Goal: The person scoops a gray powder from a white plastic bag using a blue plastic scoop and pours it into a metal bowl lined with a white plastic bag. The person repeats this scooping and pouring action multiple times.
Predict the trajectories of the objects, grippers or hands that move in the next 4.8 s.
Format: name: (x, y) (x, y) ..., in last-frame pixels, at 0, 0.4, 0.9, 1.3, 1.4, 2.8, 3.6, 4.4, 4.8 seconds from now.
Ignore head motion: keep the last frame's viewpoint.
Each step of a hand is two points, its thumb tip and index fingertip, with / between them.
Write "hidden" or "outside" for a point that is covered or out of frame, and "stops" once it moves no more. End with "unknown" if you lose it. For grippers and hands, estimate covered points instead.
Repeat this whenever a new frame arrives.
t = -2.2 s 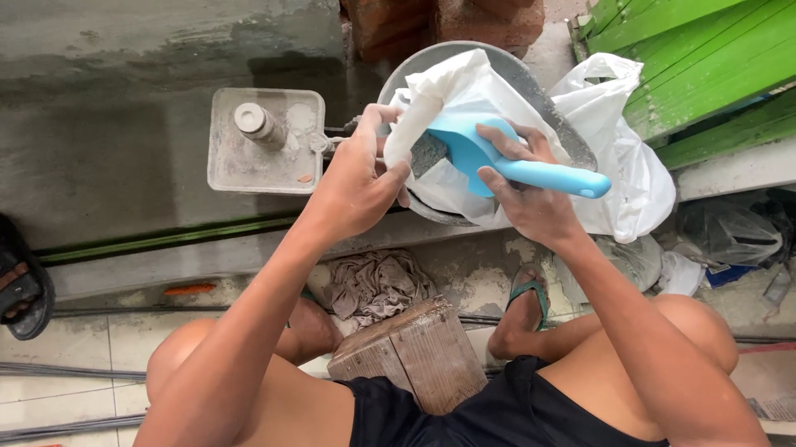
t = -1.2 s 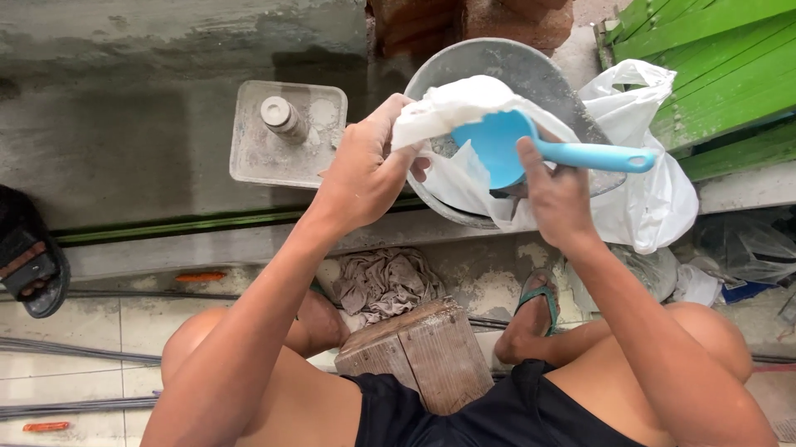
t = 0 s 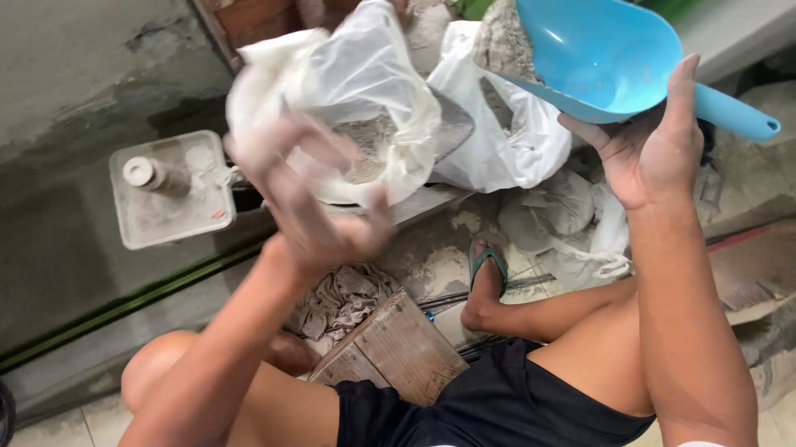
blue plastic scoop: (616, 65) (610, 108) (566, 69) (468, 95) (441, 110) (367, 150) (413, 90) (651, 69) (547, 93)
white plastic bag: (342, 112) (342, 112) (342, 112) (301, 130) (294, 133) (317, 145) (321, 129) (337, 128) (337, 128)
left hand: (383, 183)/(351, 162) (504, 272)/(518, 249) (404, 168)/(414, 160) (235, 77)/(215, 84) (228, 86)/(217, 100) (289, 197)/(303, 162) (266, 132)/(204, 80) (528, 200)/(532, 137) (491, 184)/(484, 141)
right hand: (688, 68)/(634, 50) (631, 102)/(648, 80) (558, 78)/(588, 32) (513, 145)/(508, 45) (475, 157)/(460, 73) (351, 166)/(350, 127) (444, 70)/(426, 79) (730, 64)/(682, 64) (550, 91)/(570, 62)

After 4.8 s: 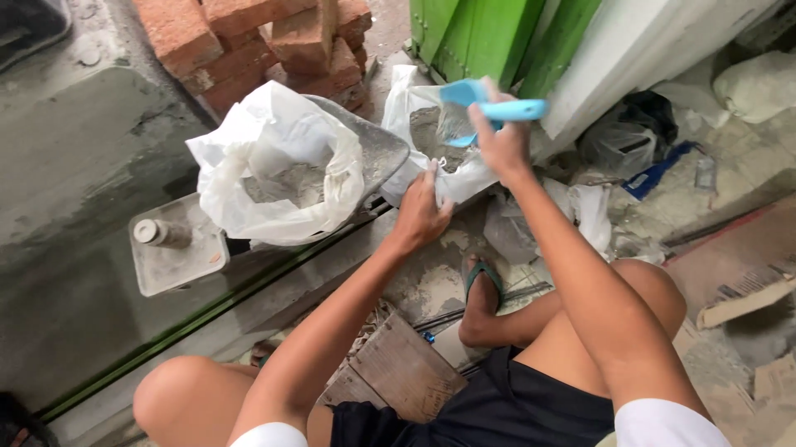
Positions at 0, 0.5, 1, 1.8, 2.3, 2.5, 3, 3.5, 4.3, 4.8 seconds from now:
blue plastic scoop: (475, 109) (473, 72) (353, 136) (305, 140) (285, 134) (291, 140) (268, 154) (266, 157) (293, 167) (271, 177)
white plastic bag: (280, 168) (280, 168) (256, 179) (237, 175) (290, 177) (290, 176) (242, 194) (246, 193) (242, 193) (240, 186)
white plastic bag: (433, 139) (406, 169) stops
left hand: (446, 197)/(435, 159) (439, 247)/(431, 200) (273, 247)/(277, 194) (275, 225)/(268, 208) (281, 214)/(262, 207) (298, 237)/(274, 215) (136, 172)/(161, 158) (177, 166)/(118, 129) (187, 192)/(164, 133) (196, 196)/(163, 138)
right hand: (475, 107)/(489, 79) (469, 72)/(488, 28) (381, 135)/(358, 89) (306, 139)/(289, 109) (283, 131)/(275, 96) (291, 132)/(282, 99) (279, 150)/(274, 109) (280, 178)/(256, 149) (311, 191)/(270, 175) (269, 193)/(255, 161)

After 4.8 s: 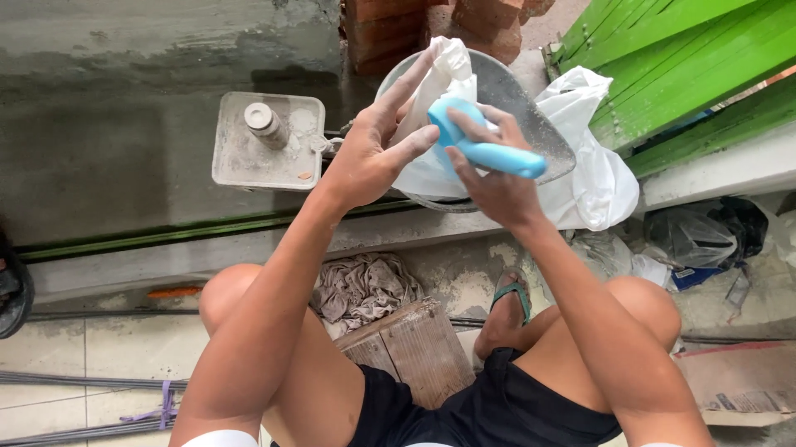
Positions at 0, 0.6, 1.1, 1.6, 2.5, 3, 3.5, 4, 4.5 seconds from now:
blue plastic scoop: (463, 134) (509, 117) (710, 123) (667, 168) (555, 178) (573, 180) (661, 179) (678, 152) (521, 121)
white plastic bag: (435, 130) (437, 127) (454, 129) (454, 129) (454, 129) (454, 129) (454, 129) (454, 129) (440, 118)
white plastic bag: (587, 155) (587, 155) (587, 155) (576, 163) (559, 155) (554, 160) (590, 173) (575, 195) (575, 195)
left hand: (436, 128)/(434, 49) (420, 98)/(424, 46) (470, 124)/(477, 96) (612, 201)/(552, 204) (514, 188)/(501, 196) (507, 182)/(500, 193) (583, 205)/(544, 191) (563, 244)/(565, 216) (474, 204)/(474, 197)
right hand: (450, 149)/(455, 111) (540, 109)/(526, 105) (788, 148)/(729, 130) (658, 181)/(693, 151) (556, 173)/(567, 165) (598, 188)/(592, 190) (714, 199)/(683, 203) (769, 170)/(710, 161) (551, 105)/(546, 93)

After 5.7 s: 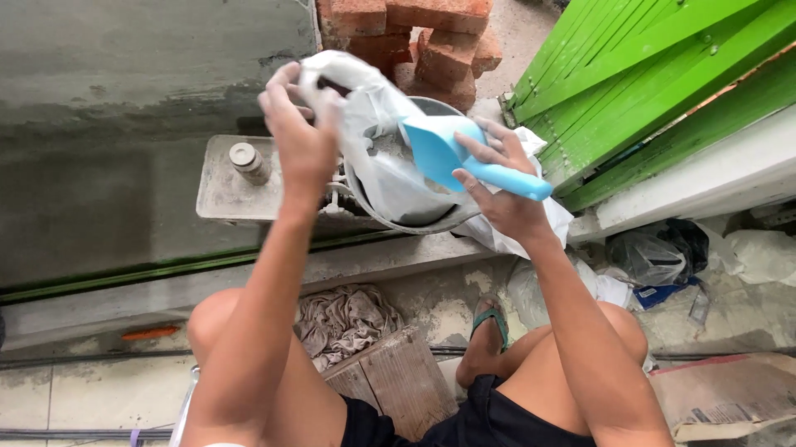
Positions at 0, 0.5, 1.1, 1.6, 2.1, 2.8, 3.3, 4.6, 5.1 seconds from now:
blue plastic scoop: (455, 154) (520, 113) (584, 120) (491, 151) (628, 133) (550, 207) (512, 195) (655, 168) (518, 139)
white plastic bag: (383, 143) (419, 137) (413, 127) (414, 149) (413, 134) (413, 134) (413, 134) (413, 134) (413, 151)
white plastic bag: (529, 211) (529, 211) (529, 211) (529, 211) (529, 211) (519, 188) (534, 178) (531, 206) (531, 206)
left hand: (323, 92)/(310, 72) (434, 217)/(425, 190) (452, 180)/(450, 178) (411, 117)/(385, 109) (400, 119)/(370, 82) (510, 223)/(483, 229) (505, 247)/(510, 252) (533, 205)/(528, 204) (387, 106)/(377, 128)
right hand: (458, 173)/(460, 137) (566, 121)/(572, 98) (633, 135)/(641, 111) (524, 148)/(527, 118) (687, 155)/(679, 147) (546, 208)/(553, 192) (518, 194)/(524, 185) (711, 188)/(693, 172) (570, 141)/(551, 124)

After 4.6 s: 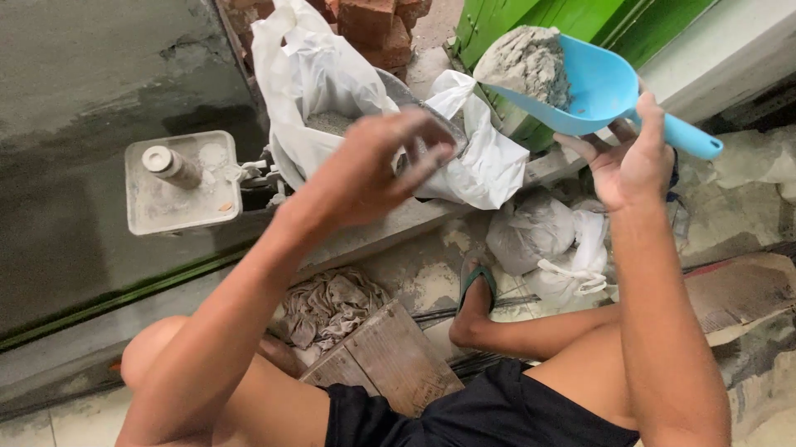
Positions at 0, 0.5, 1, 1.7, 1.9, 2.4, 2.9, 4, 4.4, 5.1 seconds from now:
blue plastic scoop: (587, 89) (434, 87) (351, 119) (431, 50) (454, 52) (520, 65) (549, 119) (481, 145) (470, 152) (483, 151)
white plastic bag: (321, 106) (327, 125) (313, 131) (319, 115) (332, 118) (326, 120) (330, 115) stops
white plastic bag: (475, 149) (475, 149) (475, 149) (475, 149) (475, 149) (475, 149) (475, 149) (470, 138) stops
left hand: (446, 159)/(444, 159) (274, 80)/(270, 107) (267, 69)/(271, 25) (406, 159)/(382, 129) (406, 168)/(371, 144) (377, 116)/(373, 125) (504, 136)/(486, 118) (459, 164)/(451, 195) (458, 177)/(459, 201) (452, 180)/(441, 195)
right hand: (643, 99)/(628, 86) (482, 79)/(467, 63) (354, 122)/(349, 93) (476, 47)/(479, 25) (507, 51)/(508, 30) (578, 71)/(581, 48) (583, 119)/(589, 104) (485, 134)/(487, 123) (474, 142)/(477, 133) (493, 141)/(495, 133)

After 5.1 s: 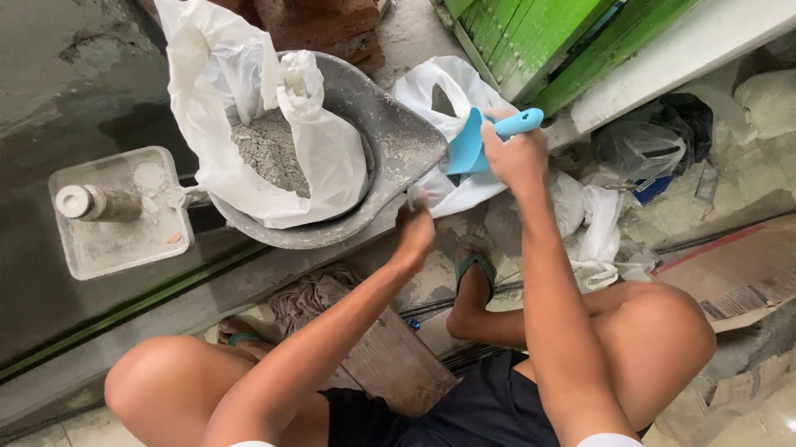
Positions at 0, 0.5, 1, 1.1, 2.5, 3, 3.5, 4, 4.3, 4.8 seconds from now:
blue plastic scoop: (475, 139) (466, 139) (459, 143) (463, 142) (441, 88) (367, 103) (356, 117) (253, 202) (291, 139) (474, 21)
white plastic bag: (264, 130) (264, 130) (264, 130) (264, 130) (264, 130) (245, 165) (232, 198) (216, 208) (192, 201) (266, 125)
white plastic bag: (458, 130) (461, 130) (454, 127) (454, 125) (343, 327) stops
left hand: (436, 189)/(427, 198) (429, 186)/(413, 192) (417, 188)/(417, 195) (420, 184)/(418, 192) (229, 138)/(153, 76) (112, 139)/(148, 158) (111, 166)/(130, 183) (144, 183)/(153, 185) (56, 161)/(86, 159) (373, 162)/(332, 98)
right hand: (487, 127)/(489, 115) (474, 134)/(477, 125) (470, 137)/(468, 130) (482, 142)/(479, 134) (544, 98)/(511, 61) (455, 99)/(433, 71) (418, 101)/(402, 69) (271, 230)/(237, 204) (329, 160)/(321, 115) (575, 58)/(559, 17)

